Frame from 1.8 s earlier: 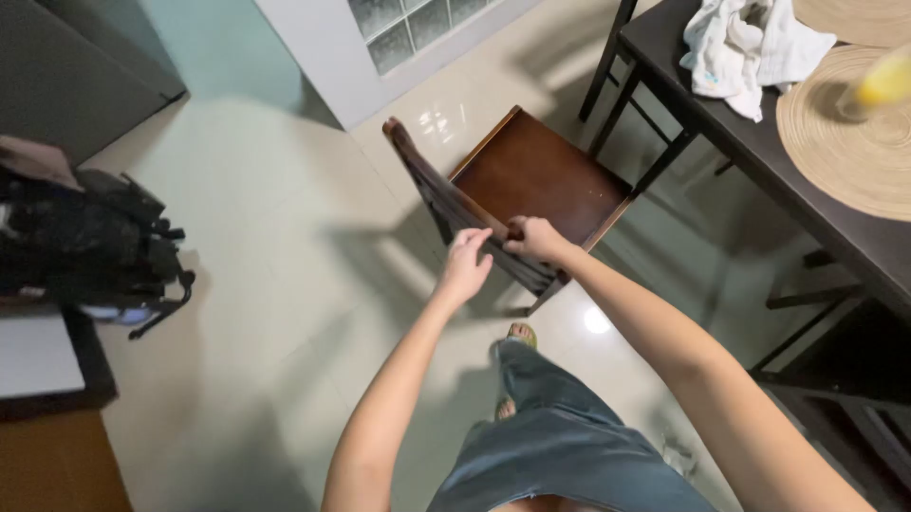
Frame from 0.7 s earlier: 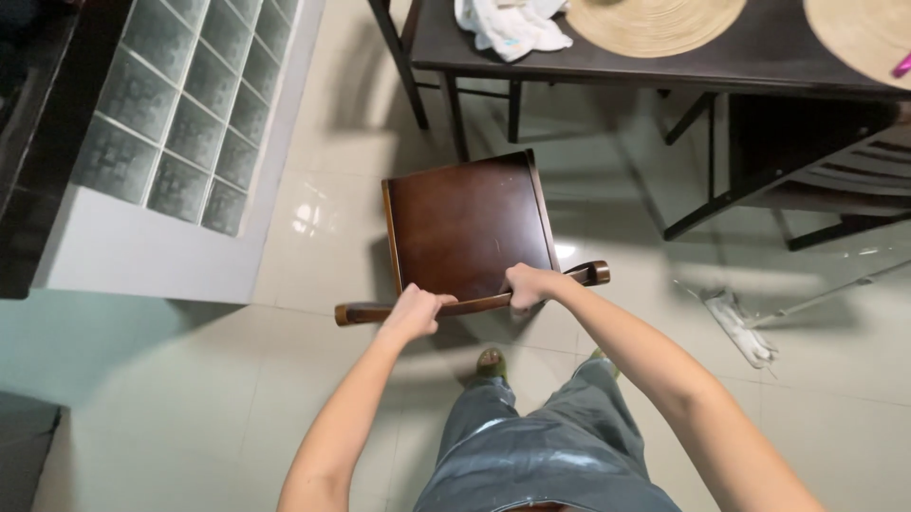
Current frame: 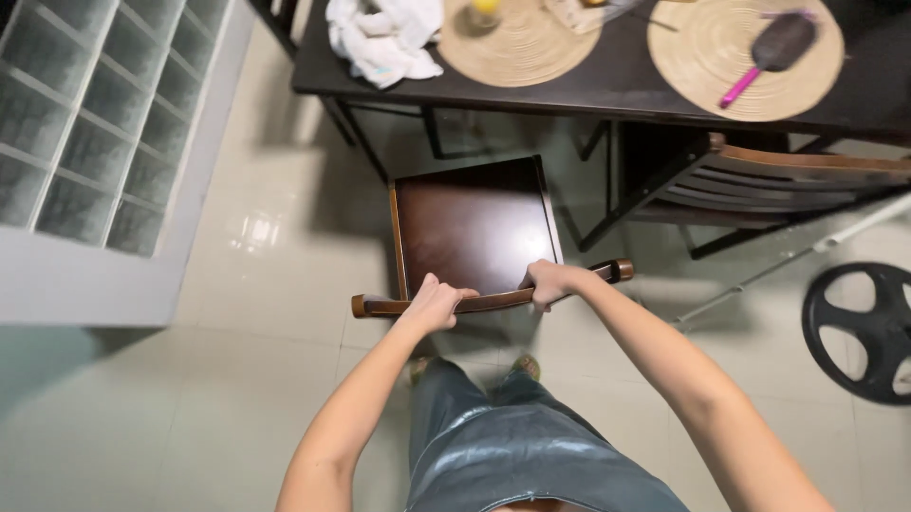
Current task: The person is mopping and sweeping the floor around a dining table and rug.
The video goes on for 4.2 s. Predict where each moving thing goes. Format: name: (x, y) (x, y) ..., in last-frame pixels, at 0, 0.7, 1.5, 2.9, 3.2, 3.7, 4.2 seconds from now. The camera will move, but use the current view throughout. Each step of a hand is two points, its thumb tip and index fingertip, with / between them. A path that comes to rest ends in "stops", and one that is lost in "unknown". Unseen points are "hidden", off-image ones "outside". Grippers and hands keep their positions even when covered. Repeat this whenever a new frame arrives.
dark wooden slat-back chair: (480, 256) (530, 190) (558, 175) (528, 158) stops
white flat mop: (804, 253) (804, 253) (804, 253) (804, 253) (795, 242) (635, 289) (456, 274)
left hand: (447, 310)/(475, 294) (501, 181)/(531, 174) (529, 140)/(559, 133) (788, 164)/(819, 130) (761, 175)/(784, 142) (585, 229)/(591, 209) (410, 314)/(426, 312)
right hand: (548, 308)/(521, 296) (593, 193)/(576, 182) (649, 132)/(650, 103) outside (908, 155)/outside (623, 220)/(618, 221) (386, 300)/(385, 302)

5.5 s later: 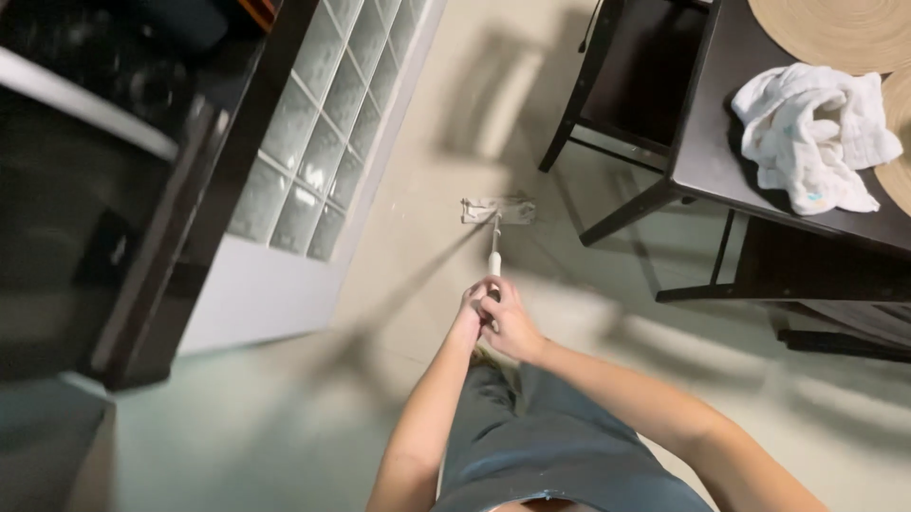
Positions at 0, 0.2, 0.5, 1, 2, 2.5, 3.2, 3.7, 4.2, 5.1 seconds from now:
white flat mop: (495, 245) (491, 209) (481, 134) (486, 46) outside outside outside outside outside outside
left hand: (489, 274)/(498, 277) (484, 235)/(490, 239) (470, 149)/(478, 151) (477, 58)/(481, 54) outside outside outside outside outside outside
right hand: (484, 325)/(479, 309) (474, 264)/(469, 250) (463, 165)/(452, 148) (459, 39)/(457, 25) outside outside outside outside outside outside

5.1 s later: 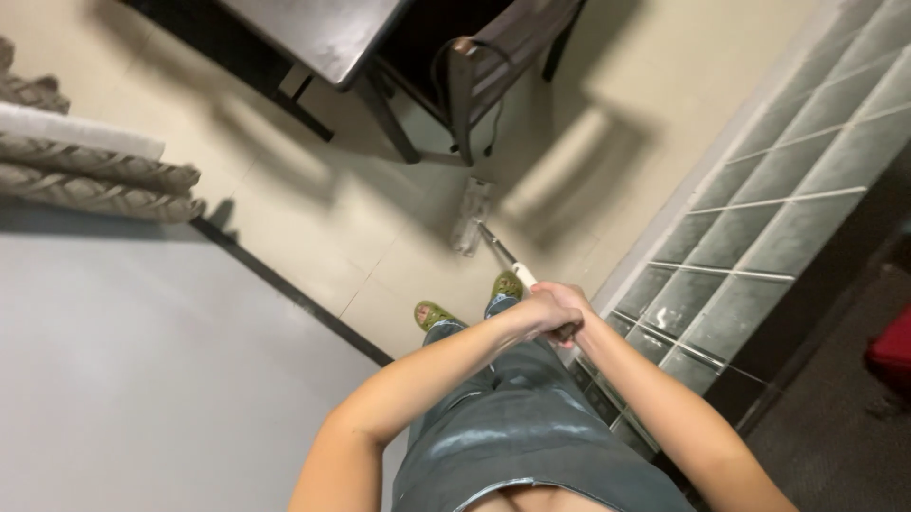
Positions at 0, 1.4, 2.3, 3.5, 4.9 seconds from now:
white flat mop: (503, 253) (496, 188) (506, 185) (682, 36) outside
left hand: (581, 316)/(568, 325) (478, 254)/(481, 252) (508, 253)/(507, 253) (685, 117)/(668, 121) outside
right hand: (539, 286)/(522, 289) (470, 227)/(476, 230) (497, 239)/(495, 237) (650, 105)/(655, 102) outside

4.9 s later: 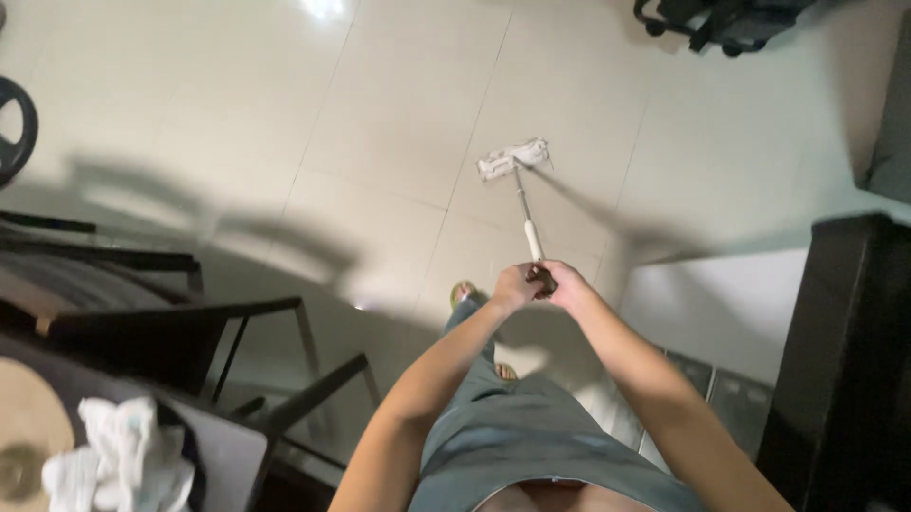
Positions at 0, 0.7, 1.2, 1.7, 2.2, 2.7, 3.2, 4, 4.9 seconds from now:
white flat mop: (525, 210) (532, 53) (614, 15) outside outside outside outside outside outside
left hand: (544, 283)/(542, 273) (558, 124)/(550, 120) (643, 58)/(635, 60) (559, 5)/(556, 7) outside outside outside outside outside
right hand: (541, 258)/(536, 264) (566, 92)/(565, 90) (663, 63)/(661, 67) outside outside/(582, 2) outside outside outside outside

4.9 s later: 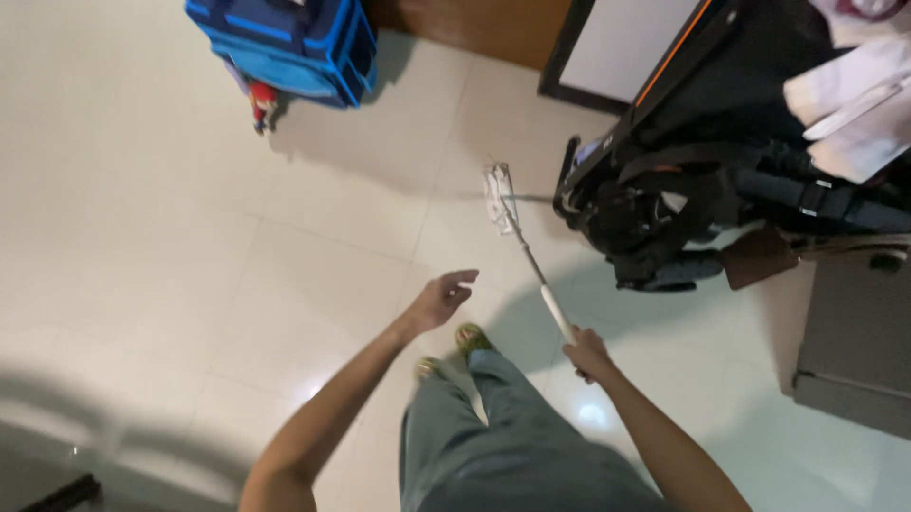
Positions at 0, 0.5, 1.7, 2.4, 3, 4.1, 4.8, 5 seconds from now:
white flat mop: (534, 266) (516, 260) (531, 296) (444, 257) (464, 309) (317, 405) (272, 407) (254, 368)
left hand: (472, 290)/(481, 271) (549, 319)/(549, 316) (601, 342)/(594, 334) (376, 295)/(372, 291) (357, 349)/(352, 343) (349, 428)/(344, 420) (300, 415)/(299, 409) (279, 394)/(278, 387)
right hand: (567, 347)/(572, 322) (534, 335)/(537, 343) (585, 353)/(580, 345) (496, 295)/(494, 293) (527, 323)/(513, 314) (381, 393)/(387, 390) (306, 348)/(316, 350) (295, 314)/(305, 321)

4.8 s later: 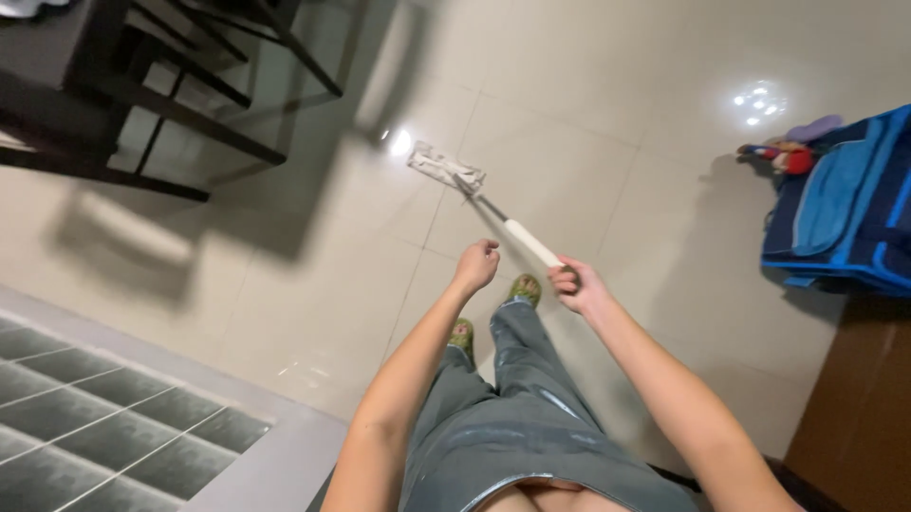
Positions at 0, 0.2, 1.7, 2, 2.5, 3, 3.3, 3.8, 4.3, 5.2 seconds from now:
white flat mop: (498, 215) (541, 199) (325, 151) (400, 144) (476, 173) (544, 193) (631, 168) (672, 69) (741, 9) outside
left hand: (495, 251)/(496, 243) (521, 235)/(523, 227) (340, 206)/(343, 201) (370, 203)/(373, 197) (435, 209)/(438, 203) (501, 211)/(504, 205) (560, 208)/(562, 204) (628, 91)/(635, 87) (715, 86)/(736, 60) outside
right hand: (558, 254)/(555, 263) (600, 249)/(590, 256) (385, 159)/(392, 157) (471, 165)/(467, 172) (517, 242)/(517, 235) (592, 266)/(600, 251) (655, 241)/(663, 229) (667, 125)/(677, 120) (733, 76)/(732, 77) outside

